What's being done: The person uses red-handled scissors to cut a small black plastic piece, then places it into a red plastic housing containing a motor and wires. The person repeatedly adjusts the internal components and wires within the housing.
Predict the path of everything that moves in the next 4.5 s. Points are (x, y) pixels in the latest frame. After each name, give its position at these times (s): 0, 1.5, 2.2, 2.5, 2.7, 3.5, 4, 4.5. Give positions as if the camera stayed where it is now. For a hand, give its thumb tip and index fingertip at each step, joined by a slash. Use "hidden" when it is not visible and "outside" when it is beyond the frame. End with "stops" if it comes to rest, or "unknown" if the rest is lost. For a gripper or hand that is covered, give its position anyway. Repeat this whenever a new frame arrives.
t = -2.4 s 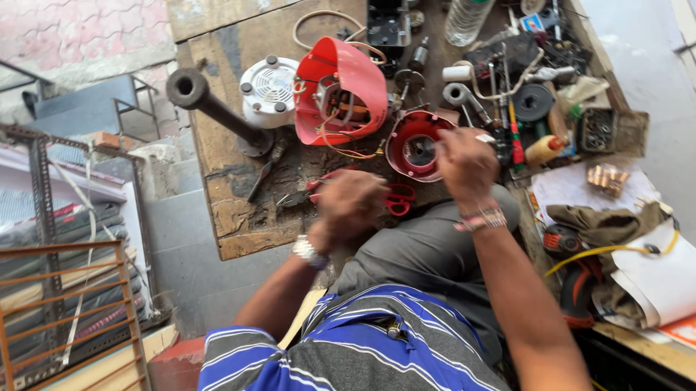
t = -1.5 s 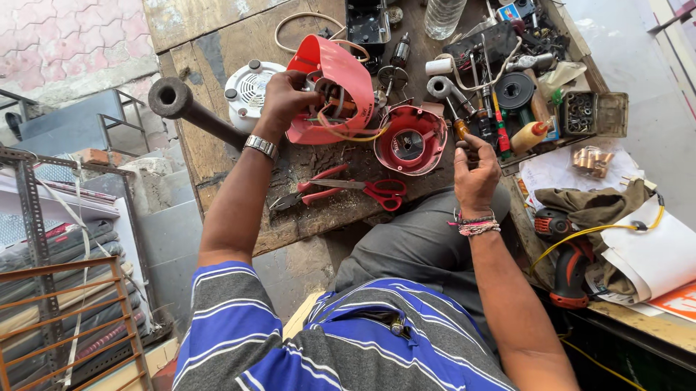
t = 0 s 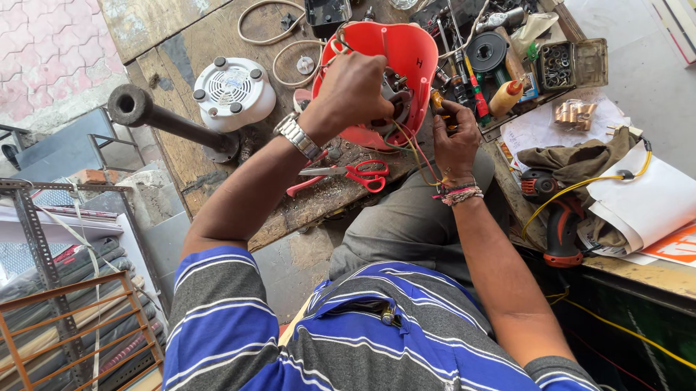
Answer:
red plastic housing with motor and wires: (378, 85) (379, 68) (372, 70) stops
left hand: (382, 102)/(375, 82) (375, 89)/(387, 36) (306, 63)/(321, 46) (301, 66)/(323, 50) (302, 63)/(322, 50) (319, 78)/(316, 47) (315, 80)/(314, 50) (315, 83)/(311, 45)
right hand: (435, 110)/(443, 97) (432, 91)/(444, 68) (431, 56)/(421, 37) (428, 62)/(416, 45) (423, 55)/(424, 41) (376, 93)/(356, 50) (401, 41)/(410, 7) (428, 55)/(419, 16)

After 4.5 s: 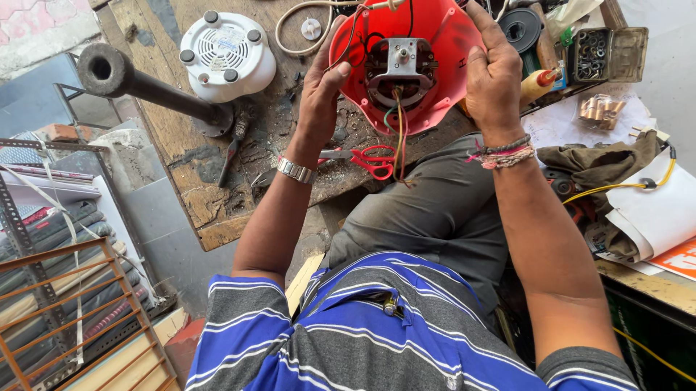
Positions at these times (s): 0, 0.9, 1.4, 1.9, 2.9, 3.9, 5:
red plastic housing with motor and wires: (405, 63) (399, 51) (396, 43) (400, 54) (382, 105) (336, 55) (336, 55)
left hand: (343, 70)/(339, 22) (330, 63)/(348, 49) (330, 61)/(354, 53) (340, 64)/(362, 43) (328, 137)/(347, 80) (294, 52)/(277, 50) (310, 115)/(311, 102)
right hand: (473, 47)/(470, 1) (474, 32)/outside (472, 33)/(433, 31) (478, 80)/(447, 60) (455, 157)/(442, 98) (414, 104)/(419, 88) (402, 145)/(407, 120)

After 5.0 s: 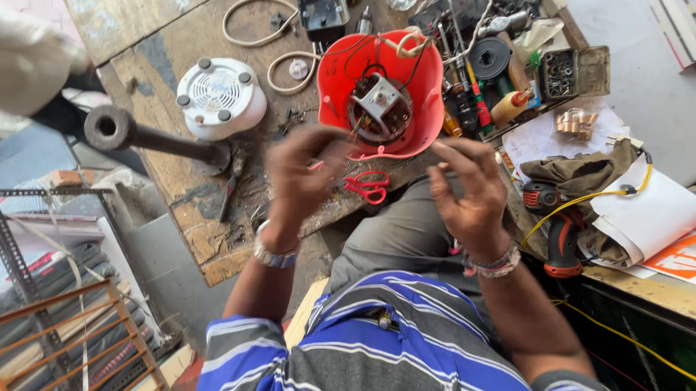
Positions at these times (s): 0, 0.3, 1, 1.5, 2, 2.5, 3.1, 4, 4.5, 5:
red plastic housing with motor and wires: (381, 96) (381, 96) (376, 103) (374, 109) (376, 110) (384, 106) (384, 111) (389, 109) (384, 125) (376, 148)
left hand: (340, 146)/(339, 134) (415, 141)/(421, 137) (325, 96)/(323, 80) (324, 100)/(320, 83) (328, 101)/(324, 79) (338, 95)/(322, 70) (322, 91)/(339, 82) (325, 95)/(345, 87) (321, 111)/(342, 101) (320, 149)/(335, 115)
right hand: (433, 169)/(439, 145) (434, 143)/(424, 125) (426, 91)/(426, 79) (399, 94)/(394, 88) (402, 104)/(401, 78) (430, 97)/(427, 66) (430, 88)/(414, 73) (430, 91)/(411, 71) (433, 113)/(413, 82) (427, 145)/(408, 109)

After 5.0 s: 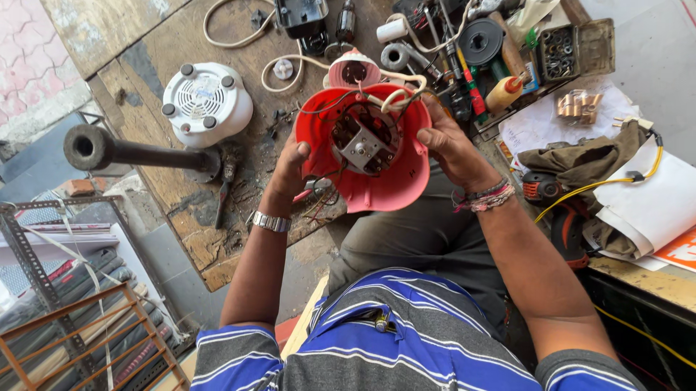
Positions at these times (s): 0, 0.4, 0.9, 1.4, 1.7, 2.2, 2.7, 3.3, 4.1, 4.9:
red plastic housing with motor and wires: (363, 143) (365, 141) (367, 140) (351, 104) (349, 113) (221, 226) (267, 189) (363, 111) (350, 112) (347, 118)
left hand: (304, 147)/(323, 106) (305, 144)/(319, 101) (308, 144)/(324, 104) (290, 96)/(317, 81) (287, 106)/(314, 89) (133, 232)/(173, 174) (201, 192)/(228, 153) (304, 102)/(333, 87) (300, 102)/(327, 86) (301, 109)/(327, 90)
right hand: (424, 136)/(403, 94) (421, 132)/(402, 92) (421, 128)/(398, 99) (399, 78)/(369, 67) (402, 95)/(369, 72) (271, 211)/(263, 161) (318, 166)/(310, 134) (408, 82)/(390, 68) (354, 108)/(360, 60) (346, 124)/(341, 104)

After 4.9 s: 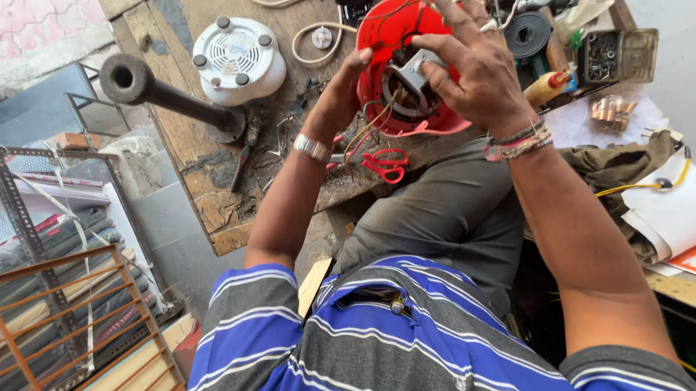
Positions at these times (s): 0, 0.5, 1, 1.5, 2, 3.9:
red plastic housing with motor and wires: (419, 65) (415, 70) (418, 76) (422, 78) (422, 79) (388, 63)
left hand: (366, 49)/(389, 38) (362, 51)/(380, 38) (359, 45)/(383, 35) (363, 41)/(391, 38) (363, 25)/(361, 17) (378, 52)/(401, 28)
right hand: (425, 66)/(425, 40) (421, 74)/(426, 57) (433, 139)/(446, 131) (436, 145)/(441, 139) (466, 129)/(485, 109) (419, 147)/(424, 131)

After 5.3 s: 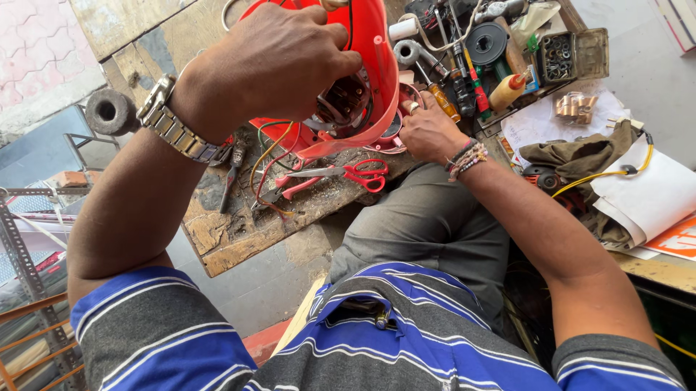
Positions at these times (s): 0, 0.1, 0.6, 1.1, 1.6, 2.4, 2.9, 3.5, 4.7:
red plastic housing with motor and wires: (328, 76) (328, 75) (325, 76) (324, 77) (322, 74) (327, 75) (379, 89) stops
left hand: (306, 93)/(344, 66) (305, 93)/(346, 66) (307, 94)/(346, 67) (306, 94)/(341, 70) (311, 94)/(342, 67) (312, 86)/(340, 68) (371, 113)/(393, 94) (377, 116)/(398, 100) (390, 151)/(393, 141)
right hand: (410, 139)/(414, 136) (410, 141)/(412, 137) (414, 152)/(414, 144) (405, 140)/(408, 140) (380, 160)/(410, 138) (417, 120)/(425, 116) (442, 120)/(448, 116) (445, 119)/(448, 113) (416, 141)/(419, 133)

